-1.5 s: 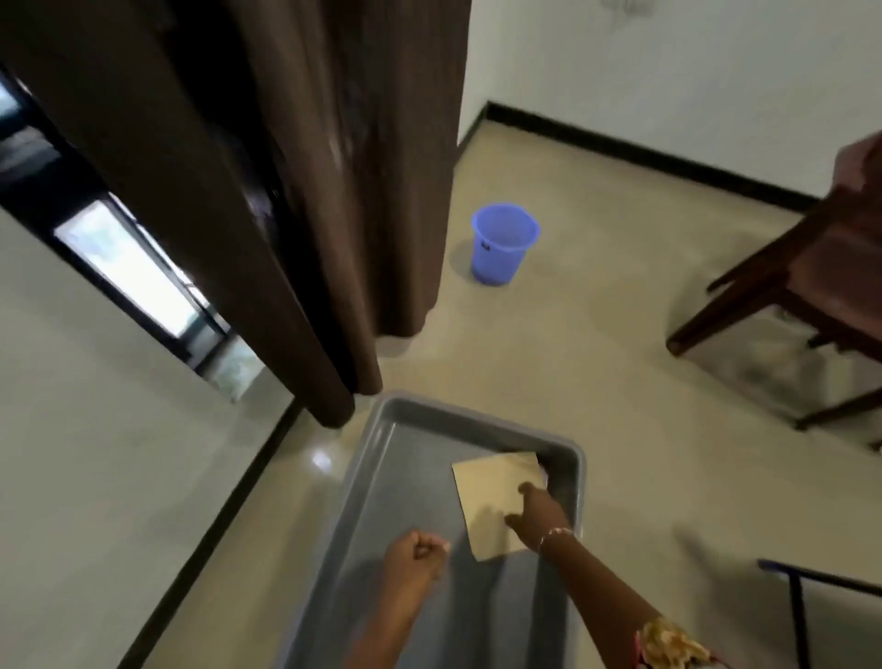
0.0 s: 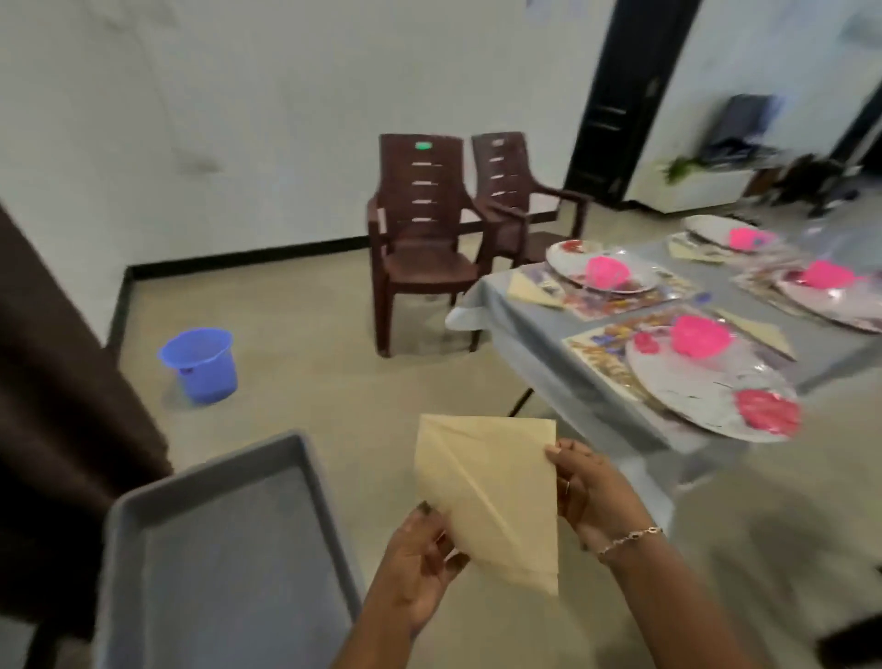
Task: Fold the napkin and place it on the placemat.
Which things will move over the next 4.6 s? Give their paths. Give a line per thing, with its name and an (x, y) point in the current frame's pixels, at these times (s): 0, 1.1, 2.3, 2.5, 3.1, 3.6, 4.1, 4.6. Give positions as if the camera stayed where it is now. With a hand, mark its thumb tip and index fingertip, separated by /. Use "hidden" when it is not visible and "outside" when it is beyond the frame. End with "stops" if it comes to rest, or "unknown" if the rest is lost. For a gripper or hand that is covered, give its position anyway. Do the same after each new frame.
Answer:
beige napkin: (491, 494) outside outside outside outside outside outside outside
left hand: (454, 513)/(461, 499) (821, 376)/(846, 368) outside outside outside outside outside outside
right hand: (540, 453)/(545, 458) outside outside outside outside outside outside/(880, 273) (865, 290)/(851, 280)

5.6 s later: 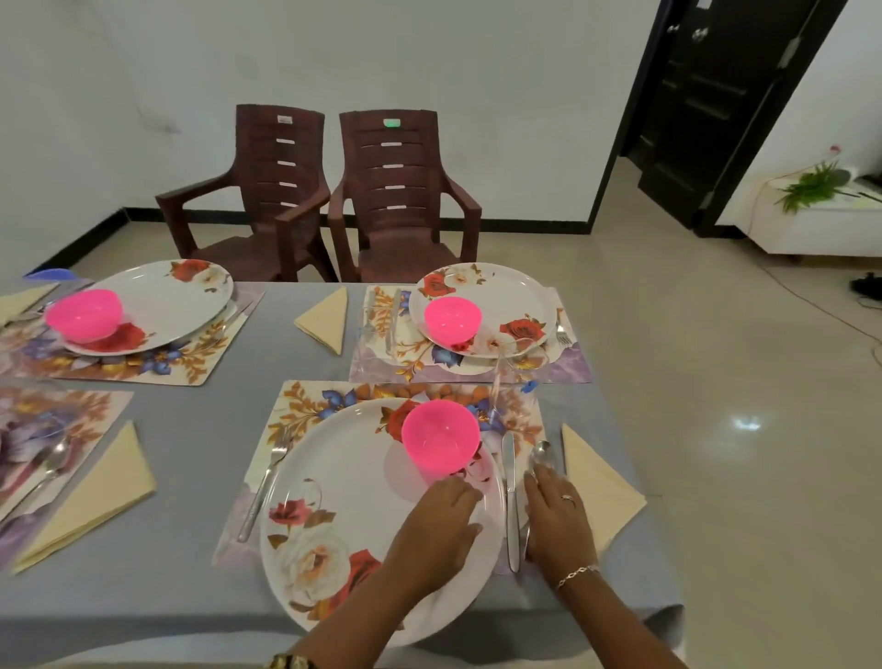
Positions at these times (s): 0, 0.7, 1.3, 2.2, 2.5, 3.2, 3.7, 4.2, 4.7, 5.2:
white plate with red roses: (375, 521) (375, 521) (375, 521) (375, 521) (375, 521) (375, 521) (392, 513) (396, 486) (401, 478) (399, 489)
metal spoon: (537, 476) (542, 487) (541, 489) (547, 501) stops
left hand: (490, 520)/(490, 482) (521, 526)/(518, 467) (516, 514)/(515, 461) (520, 553)/(515, 480) (473, 528)/(467, 454) (365, 551)/(344, 507) (369, 639)/(339, 557) (376, 589)/(347, 536) (380, 586)/(327, 500) (348, 610)/(301, 524)
right hand: (521, 546)/(525, 497) (543, 505)/(530, 479) (529, 514)/(530, 467) (510, 406)/(554, 372) (506, 387)/(543, 360) (441, 514)/(457, 485) (429, 614)/(449, 553) (437, 566)/(456, 528) (440, 561)/(472, 506) (452, 584)/(482, 549)

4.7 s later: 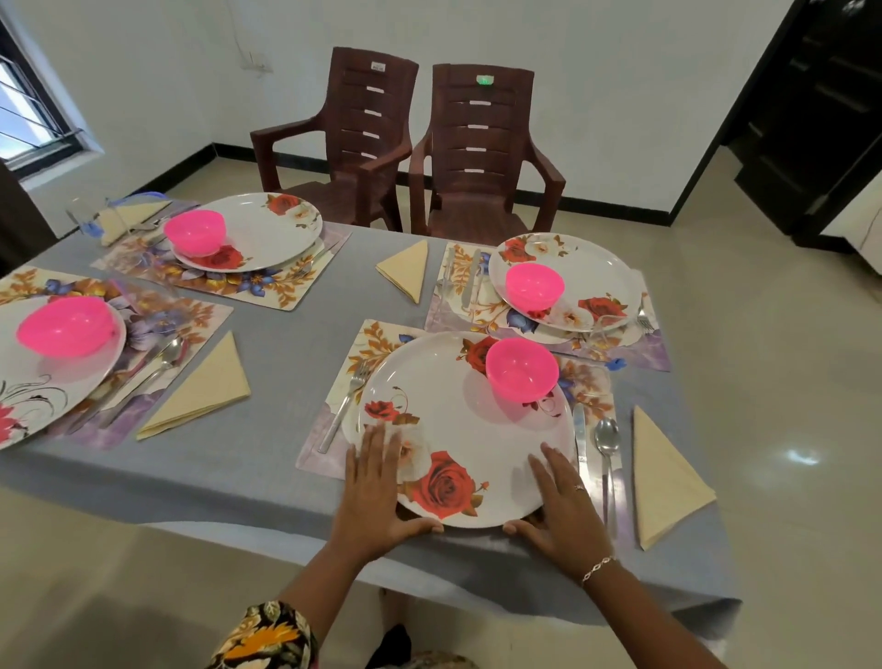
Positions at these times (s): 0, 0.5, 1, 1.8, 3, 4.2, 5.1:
floral placemat: (376, 343) (375, 343) (376, 348) (370, 358) stops
clear drinking glass: (605, 349) (605, 349) (605, 349) (605, 349) (605, 349) (605, 349) (607, 373)
left hand: (446, 516)/(402, 431) (414, 530)/(374, 448) (402, 519)/(367, 471) (383, 535)/(355, 503) (384, 516)/(367, 489) (420, 486)/(378, 439) (455, 424)/(402, 378)
right hand: (504, 507)/(535, 465) (512, 529)/(539, 506) (523, 579)/(538, 516) (528, 556)/(538, 539) (553, 584)/(538, 529) (560, 507)/(563, 502) (587, 366)/(634, 360)

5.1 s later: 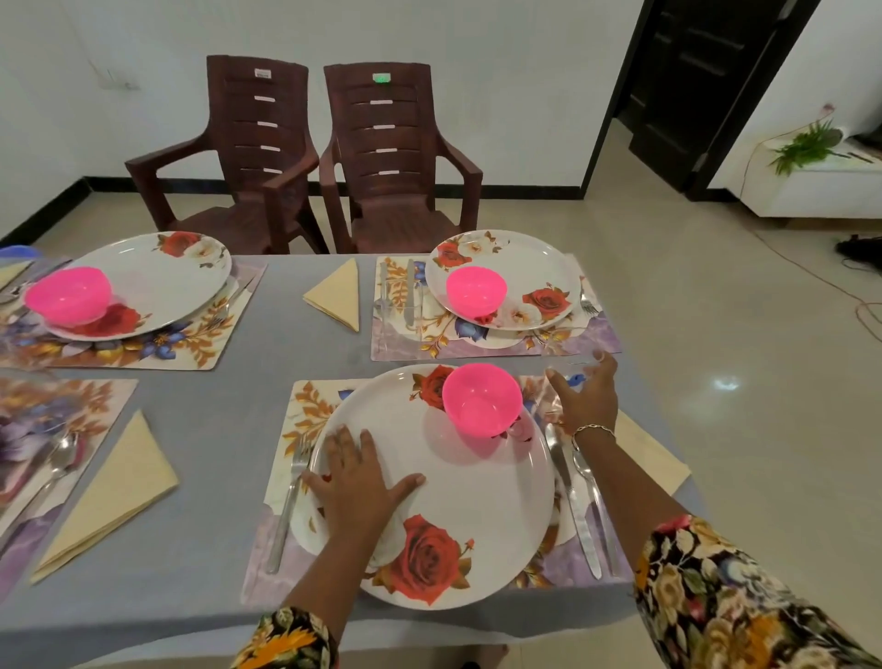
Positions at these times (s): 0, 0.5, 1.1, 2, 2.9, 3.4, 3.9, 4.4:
clear drinking glass: (571, 375) (563, 375) (548, 372) (548, 372) (548, 372) hidden hidden hidden
left hand: (427, 464)/(358, 422) (424, 468)/(362, 424) (311, 493)/(296, 492) (324, 492)/(269, 470) (160, 555)/(176, 553) outside outside outside
right hand: (548, 370)/(591, 353) (538, 377)/(586, 356) (465, 493)/(487, 446) (431, 493)/(454, 453) (335, 505)/(335, 479) outside outside outside

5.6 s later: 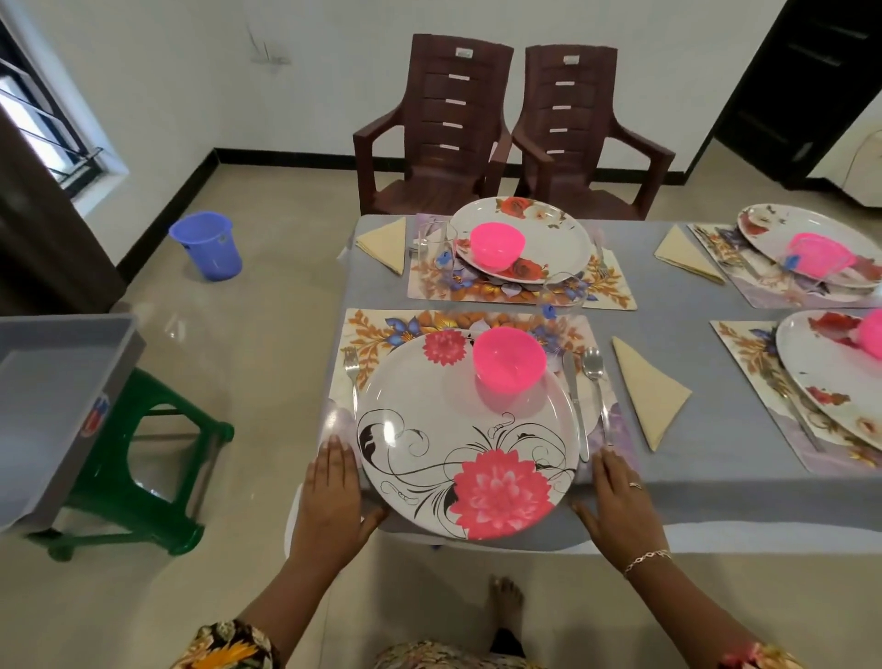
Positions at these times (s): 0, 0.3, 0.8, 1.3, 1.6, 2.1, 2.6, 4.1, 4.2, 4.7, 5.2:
white plate with pink flowers and black swirls: (467, 432) (467, 432) (467, 432) (469, 430) (467, 411) (466, 397) stops
floral placemat: (379, 334) (379, 334) (379, 334) (379, 334) (379, 334) (379, 334) (360, 335) stops
left hand: (386, 487)/(339, 464) (393, 499)/(345, 472) (422, 560)/(378, 464) (426, 502)/(402, 493) (420, 477)/(396, 481) (404, 458)/(355, 450) (364, 463)/(342, 448) (380, 459)/(363, 423) (387, 459)/(361, 413) (398, 467)/(365, 420) (415, 466)/(367, 457)
right hand: (568, 489)/(599, 486) (576, 494)/(604, 494) (541, 533)/(568, 463) (537, 499)/(531, 457) (531, 476)/(535, 455) (517, 464)/(528, 449) (522, 456)/(532, 443) (554, 445)/(569, 402) (549, 444)/(570, 403) (587, 431)/(603, 398) (555, 463)/(558, 448)

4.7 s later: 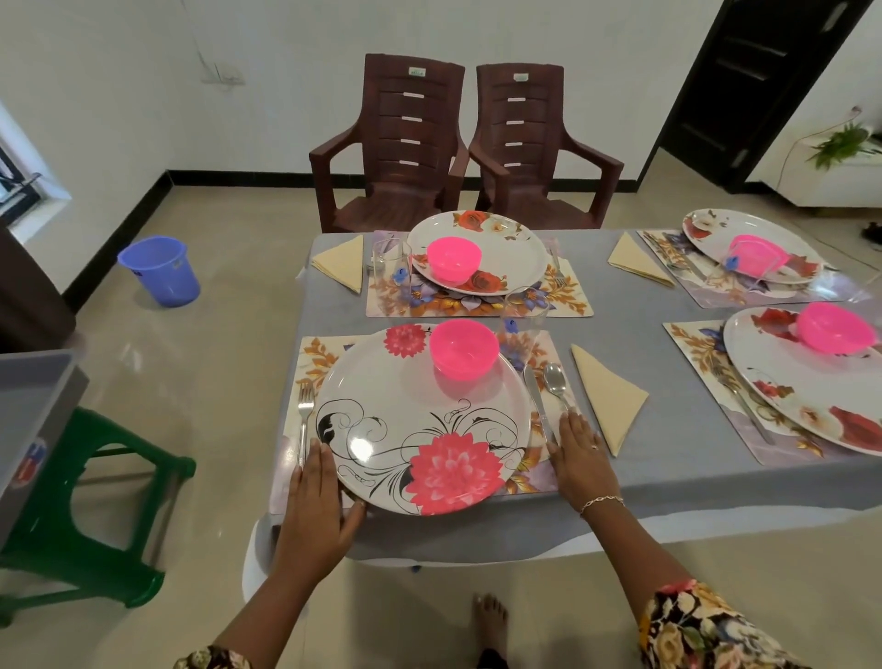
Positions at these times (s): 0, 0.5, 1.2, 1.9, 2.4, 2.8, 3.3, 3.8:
clear drinking glass: (521, 320) (521, 320) (521, 320) (528, 323) (528, 316) (542, 315) (538, 311) hidden
left hand: (360, 497)/(324, 449) (377, 494)/(327, 488) (383, 505)/(334, 487) (475, 478)/(426, 418) (478, 514)/(475, 426) (478, 507)/(472, 421) (460, 471)/(436, 442) (193, 471)/(187, 479)
right hand: (551, 442)/(565, 408) (520, 478)/(524, 462) (525, 490)/(525, 482) (518, 343)/(552, 304) (510, 332)/(530, 294) (522, 331)/(546, 295) (540, 329)/(567, 293) (292, 406)/(293, 371)

